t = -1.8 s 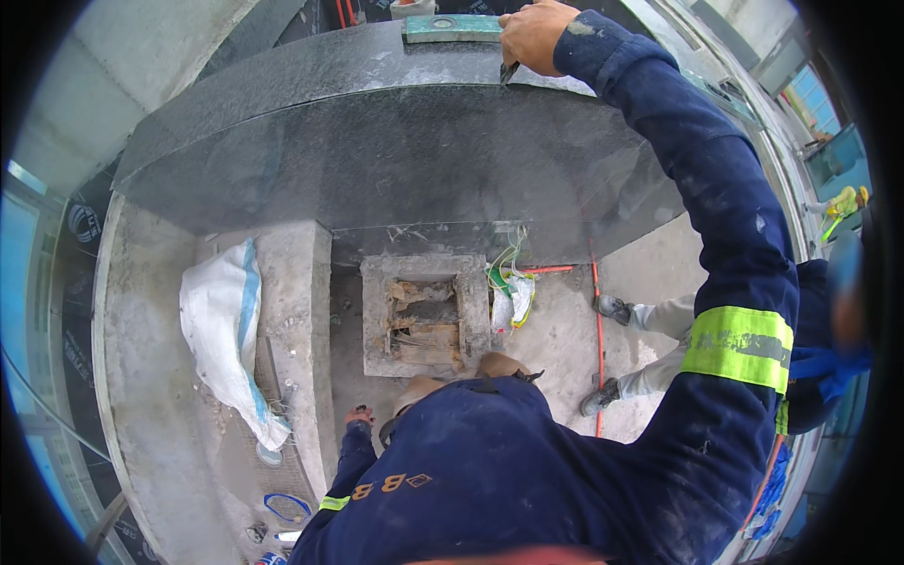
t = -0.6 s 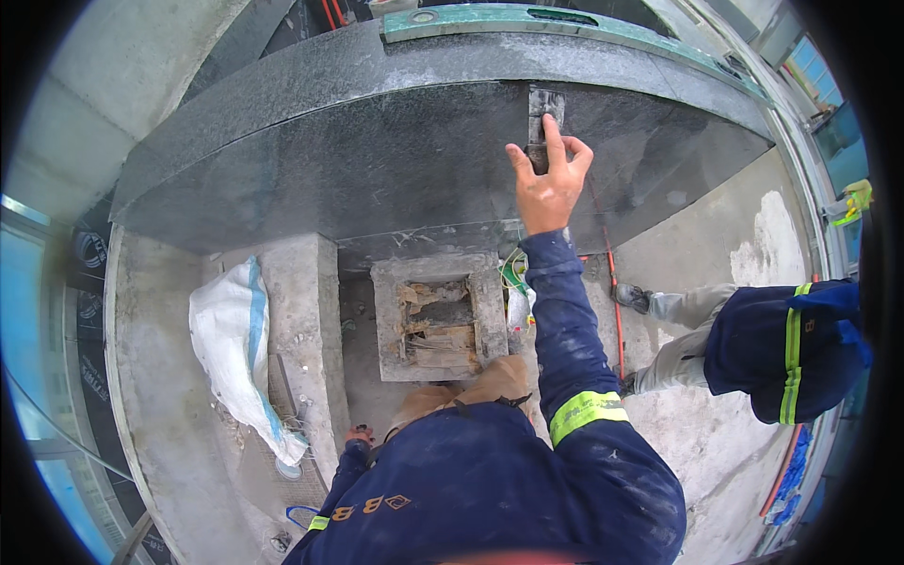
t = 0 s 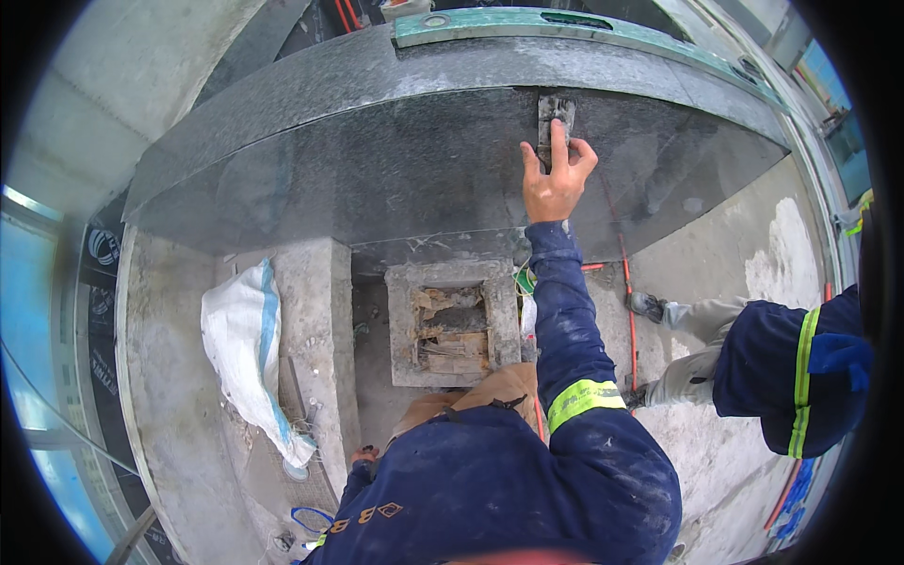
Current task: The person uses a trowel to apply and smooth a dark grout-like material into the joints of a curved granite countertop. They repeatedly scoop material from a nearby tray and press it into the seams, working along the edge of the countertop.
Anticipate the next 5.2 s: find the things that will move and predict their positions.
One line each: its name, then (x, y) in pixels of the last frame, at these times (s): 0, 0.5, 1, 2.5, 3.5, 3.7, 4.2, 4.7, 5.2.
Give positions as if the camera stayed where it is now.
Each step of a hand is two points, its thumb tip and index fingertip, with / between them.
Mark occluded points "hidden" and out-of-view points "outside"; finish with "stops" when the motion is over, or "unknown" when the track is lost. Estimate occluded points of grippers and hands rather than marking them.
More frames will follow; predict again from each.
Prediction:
grout-stained putty knife with dark handle: (554, 127) (549, 126) (559, 119) (511, 136) (509, 124) (572, 130) (475, 109) (540, 318) (591, 390)
left hand: (377, 448)/(369, 445) (374, 442)/(368, 439) (375, 448)/(369, 441) (390, 437)/(384, 436) (383, 444)/(377, 442) (387, 442)/(381, 440) (395, 439)/(389, 436) (400, 434)/(396, 433) (433, 430)/(424, 424)
right hand: (525, 147)/(556, 122) (522, 149)/(551, 122) (531, 142)/(560, 117) (482, 159)/(516, 129) (487, 149)/(518, 118) (545, 139)/(578, 126) (456, 120)/(478, 110) (531, 336)/(543, 324) (580, 392)/(592, 391)

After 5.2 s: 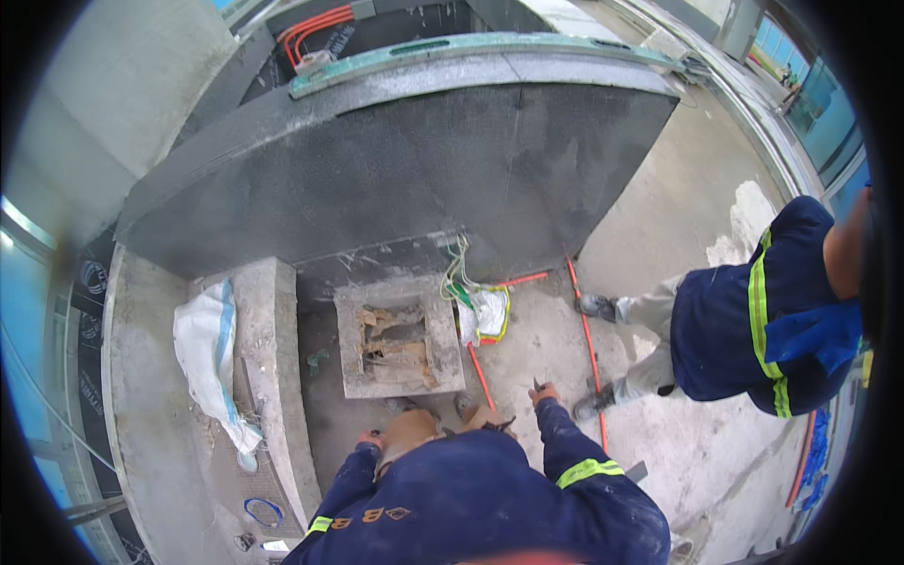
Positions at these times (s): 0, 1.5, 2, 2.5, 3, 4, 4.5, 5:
grout-stained putty knife with dark handle: (537, 387) (363, 491) (323, 561) outside (377, 468) (354, 166) (356, 142) (356, 142)
plain grey metal scraper: hidden outside (479, 559) (479, 562) (477, 553) hidden hidden hidden
left hand: (383, 436)/(375, 432) (466, 564)/(461, 562) (476, 548)/(479, 546) (487, 554)/(490, 553) (486, 546)/(485, 543) (355, 499)/(351, 500) (358, 504)/(355, 507) (360, 500)/(358, 500)
right hand: (525, 390)/(539, 388) (375, 498)/(361, 487) (341, 561)/(329, 560) (314, 560)/(314, 560) (380, 468)/(376, 462) (343, 193)/(349, 167) (343, 165)/(348, 142) (345, 166)/(350, 142)

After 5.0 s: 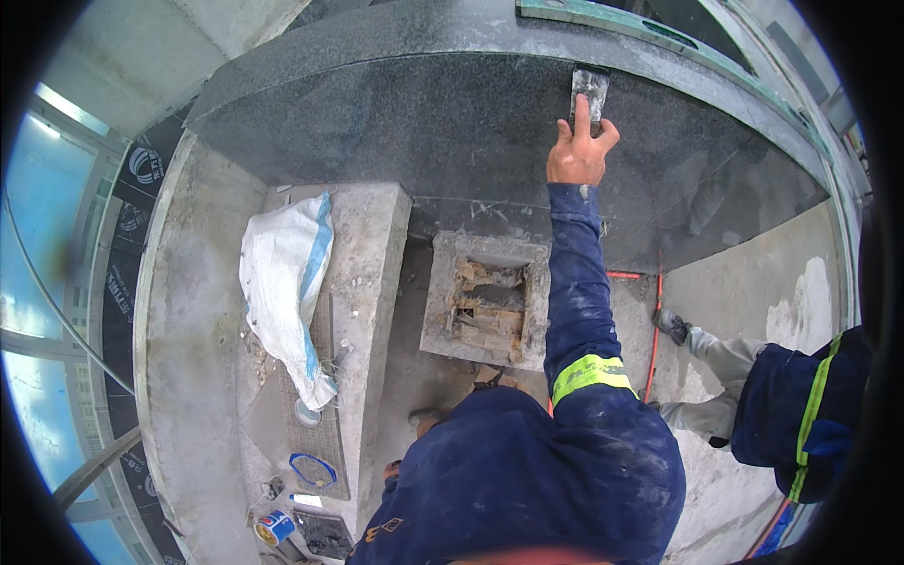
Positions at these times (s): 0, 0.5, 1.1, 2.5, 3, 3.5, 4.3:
grout-stained putty knife with dark handle: (588, 99) (594, 92) (608, 95) (564, 97) (607, 90) (516, 80) (547, 156)
left hand: (401, 459)/(397, 456) (401, 456)/(398, 456) (408, 449)/(403, 450) (405, 456)/(403, 451) (405, 452)/(403, 449) (408, 453)/(404, 449) (380, 445)/(375, 446)
right hand: (562, 119)/(580, 96) (568, 114)/(588, 93) (606, 99)/(606, 93) (541, 120)/(559, 96) (603, 95)/(608, 90) (514, 79)/(522, 73) (545, 161)/(553, 167)

